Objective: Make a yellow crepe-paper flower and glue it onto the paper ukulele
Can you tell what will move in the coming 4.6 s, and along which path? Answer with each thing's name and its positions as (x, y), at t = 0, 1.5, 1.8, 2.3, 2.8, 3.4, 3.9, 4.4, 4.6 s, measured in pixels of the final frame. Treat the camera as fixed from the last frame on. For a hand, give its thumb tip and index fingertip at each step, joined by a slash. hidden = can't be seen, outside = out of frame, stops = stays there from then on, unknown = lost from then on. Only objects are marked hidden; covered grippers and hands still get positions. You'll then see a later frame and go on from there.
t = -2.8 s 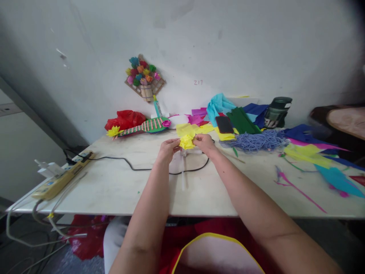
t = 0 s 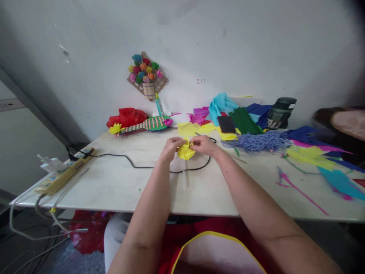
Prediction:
yellow crepe-paper flower: (185, 151) (183, 144) (183, 145) (182, 145) (179, 143) (178, 144) (184, 150) (185, 152) (186, 153)
thin wooden stick: (234, 156) (234, 156) (234, 156) (234, 156) (234, 156) (236, 155) (196, 137) (193, 139) (194, 139)
left hand: (186, 141)/(184, 145) (181, 136)/(180, 139) (181, 136)/(180, 139) (182, 136)/(180, 139) (176, 136)/(175, 139) (176, 136)/(174, 139) (186, 141)/(183, 144) (189, 144)/(188, 146) (190, 145)/(189, 146)
right hand: (190, 147)/(191, 148) (190, 139)/(188, 140) (189, 140)/(188, 143) (193, 138)/(192, 139) (208, 142)/(206, 142) (215, 146)/(216, 145) (194, 139)/(190, 137) (193, 142)/(187, 140) (192, 143)/(186, 141)

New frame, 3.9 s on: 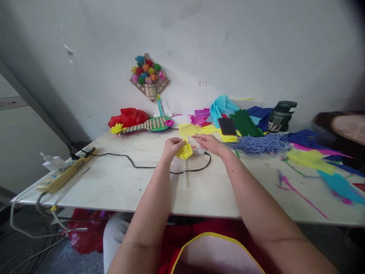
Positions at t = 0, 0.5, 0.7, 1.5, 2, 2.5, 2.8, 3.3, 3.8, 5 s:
thin wooden stick: (198, 139) (195, 140) (196, 141) (193, 141) (192, 140) (191, 140) (191, 140) (191, 142) stops
left hand: (187, 142)/(184, 145) (190, 145)/(189, 147) (191, 146)/(190, 147) (186, 143)/(187, 145) (186, 142)/(185, 144) (187, 143)/(186, 144) (189, 144)/(188, 145) (189, 145)/(189, 147) (191, 144)/(190, 146) (194, 145)/(190, 147)
right hand: (195, 140)/(191, 138) (194, 143)/(188, 141) (193, 144)/(187, 142) (193, 144)/(187, 142) (194, 144)/(186, 140) (193, 143)/(185, 140) (191, 142)/(187, 140) (191, 143)/(189, 145) (192, 144)/(191, 145) (193, 145)/(192, 147)

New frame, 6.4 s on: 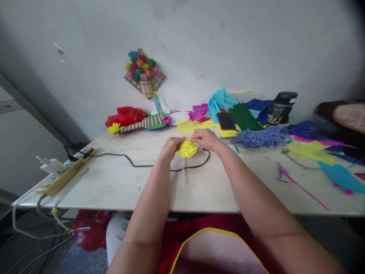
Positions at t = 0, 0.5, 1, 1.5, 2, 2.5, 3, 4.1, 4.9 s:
yellow crepe-paper flower: (188, 149) (187, 148) (186, 147) (184, 145) (183, 141) (184, 141) (185, 142) (186, 147) (188, 143)
thin wooden stick: (189, 138) (190, 138) (190, 137) (199, 130) (200, 127) (202, 127) (203, 128) (190, 136) (191, 135)
left hand: (186, 139)/(184, 144) (187, 139)/(182, 145) (187, 138)/(184, 142) (183, 136)/(181, 139) (179, 133)/(178, 136) (180, 133)/(179, 136) (181, 133)/(180, 135) (185, 138)/(185, 140) (185, 147)/(186, 133)
right hand: (191, 140)/(189, 141) (193, 140)/(190, 140) (194, 141)/(191, 139) (199, 131)/(195, 131) (188, 132)/(186, 135) (189, 132)/(191, 136) (190, 133)/(191, 135) (194, 138)/(189, 138) (194, 137)/(189, 135)

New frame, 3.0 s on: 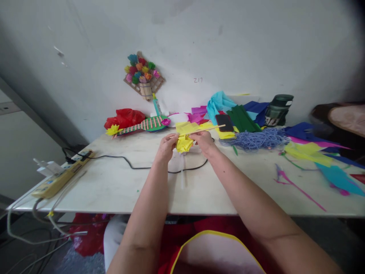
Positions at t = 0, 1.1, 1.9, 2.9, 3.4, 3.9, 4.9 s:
thin wooden stick: (202, 130) (188, 138) (190, 137) (188, 137) (188, 136) (187, 137) (188, 141)
left hand: (179, 135)/(179, 137) (184, 140)/(183, 142) (184, 149)/(184, 135) (182, 149)/(185, 134) (183, 147)/(183, 141) (181, 136)/(179, 142) (183, 141)/(182, 146)
right hand: (188, 135)/(190, 137) (192, 140)/(188, 140) (193, 139)/(187, 137) (191, 140)/(184, 140) (191, 139)/(183, 138) (190, 140)/(182, 140) (191, 143)/(182, 143)

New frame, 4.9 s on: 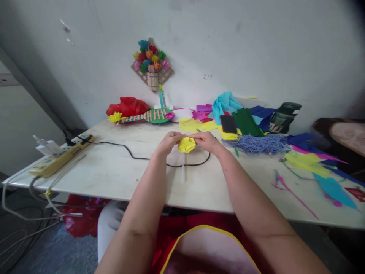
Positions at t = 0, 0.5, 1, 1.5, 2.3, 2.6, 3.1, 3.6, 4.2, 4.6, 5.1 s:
yellow crepe-paper flower: (186, 145) (186, 143) (188, 141) (188, 141) (188, 139) (187, 137) (183, 132) stops
thin wooden stick: (192, 137) (193, 136) (193, 132) (193, 133) (201, 134) (205, 136) (221, 131) (217, 136) (229, 152) hidden hidden
white hot glue gun: hidden hidden hidden hidden (189, 146) (189, 146) (189, 146) (189, 146) (188, 145) (222, 116) (229, 117)
left hand: (187, 136)/(185, 141) (185, 137)/(186, 139) (184, 135)/(186, 137) (188, 144)/(188, 136) (186, 141)/(186, 132) (186, 140)/(185, 131) (183, 134)/(179, 126) (181, 132)/(178, 124) stops
right hand: (194, 139)/(186, 138) (194, 138)/(186, 137) (196, 135)/(188, 135) (196, 136)/(188, 135) (198, 134)/(199, 138) (204, 136)/(205, 140) (219, 131)/(219, 135) (215, 136)/(216, 136) (193, 148)/(193, 143) (208, 125)/(210, 127) (206, 131)/(209, 131)

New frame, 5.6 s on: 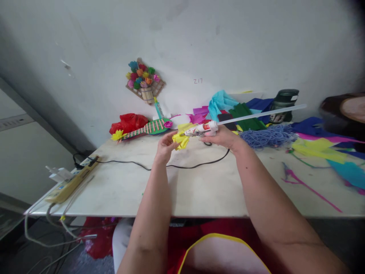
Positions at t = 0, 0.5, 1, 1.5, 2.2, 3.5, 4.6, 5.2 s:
yellow crepe-paper flower: (181, 140) (181, 141) (181, 140) (179, 139) (172, 137) (183, 140) (185, 142) (180, 138)
white hot glue gun: (204, 129) (202, 129) (199, 131) (204, 127) (196, 143) (184, 157) stops
left hand: (180, 143)/(176, 132) (181, 144)/(177, 132) (181, 143)/(177, 133) (178, 141)/(175, 133) (171, 140)/(167, 130) (184, 144)/(179, 131) (185, 142)/(183, 133) (182, 140)/(175, 126)
right hand: (200, 140)/(198, 133) (198, 140)/(198, 132) (197, 139)/(198, 135) (199, 137)/(200, 132) (196, 146)/(198, 141) (191, 136)/(188, 136) (192, 143)/(188, 134) (201, 140)/(197, 136)

